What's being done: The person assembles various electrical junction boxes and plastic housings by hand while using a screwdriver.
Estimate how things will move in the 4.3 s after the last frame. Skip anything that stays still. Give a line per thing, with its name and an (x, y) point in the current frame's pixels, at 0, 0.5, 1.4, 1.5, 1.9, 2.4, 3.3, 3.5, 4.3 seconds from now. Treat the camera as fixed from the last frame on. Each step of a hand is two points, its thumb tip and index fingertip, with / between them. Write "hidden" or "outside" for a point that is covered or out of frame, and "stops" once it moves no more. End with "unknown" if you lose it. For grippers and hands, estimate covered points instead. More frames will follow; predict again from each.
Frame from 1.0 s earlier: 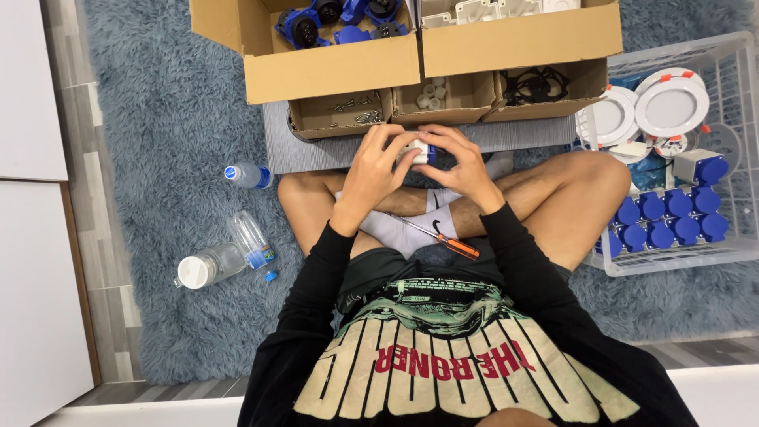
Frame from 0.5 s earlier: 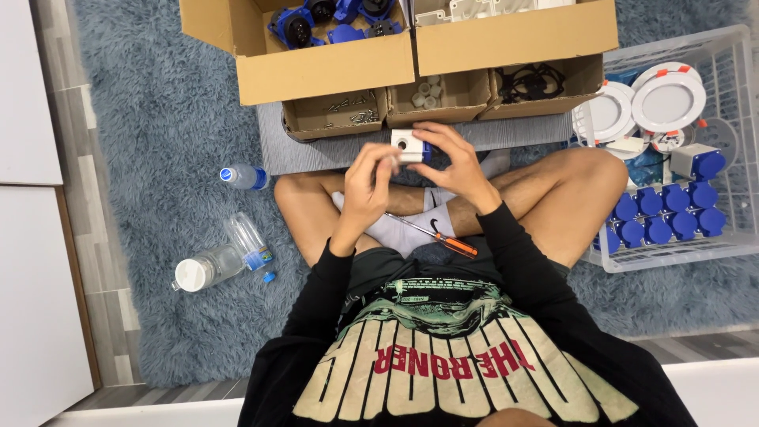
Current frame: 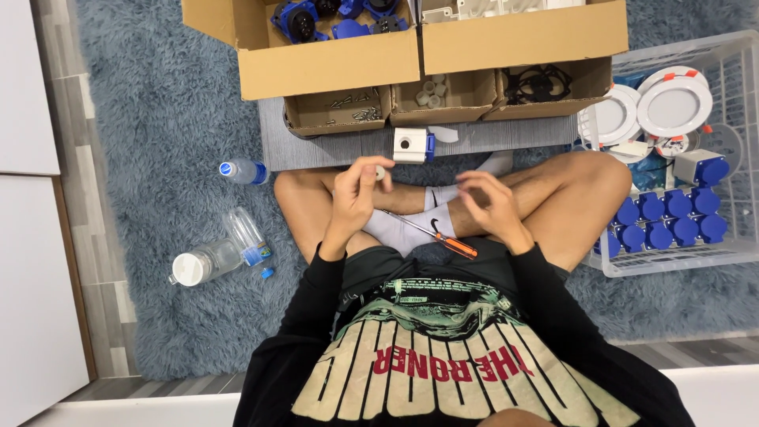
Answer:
small white plastic cap: (381, 173) (375, 162) (402, 93) (410, 89) (414, 79) hidden hidden hidden hidden
orange-handled screwdriver: (436, 236) (436, 236) (436, 236) (436, 236) (432, 230) (475, 201) (513, 153) stops
left hand: (375, 166)/(394, 160) (368, 154)/(378, 149) (420, 98)/(403, 102) (429, 95)/(410, 95) (432, 82)/(418, 69) (427, 154)/(423, 133) (435, 154)/(427, 132) stops
right hand: (457, 192)/(458, 187) (452, 199)/(450, 202) (435, 218)/(442, 210) (431, 232)/(441, 220) (459, 258)/(460, 238) (510, 207)/(504, 190) (563, 148)/(575, 147) (561, 147)/(571, 146) (548, 156)/(558, 151)

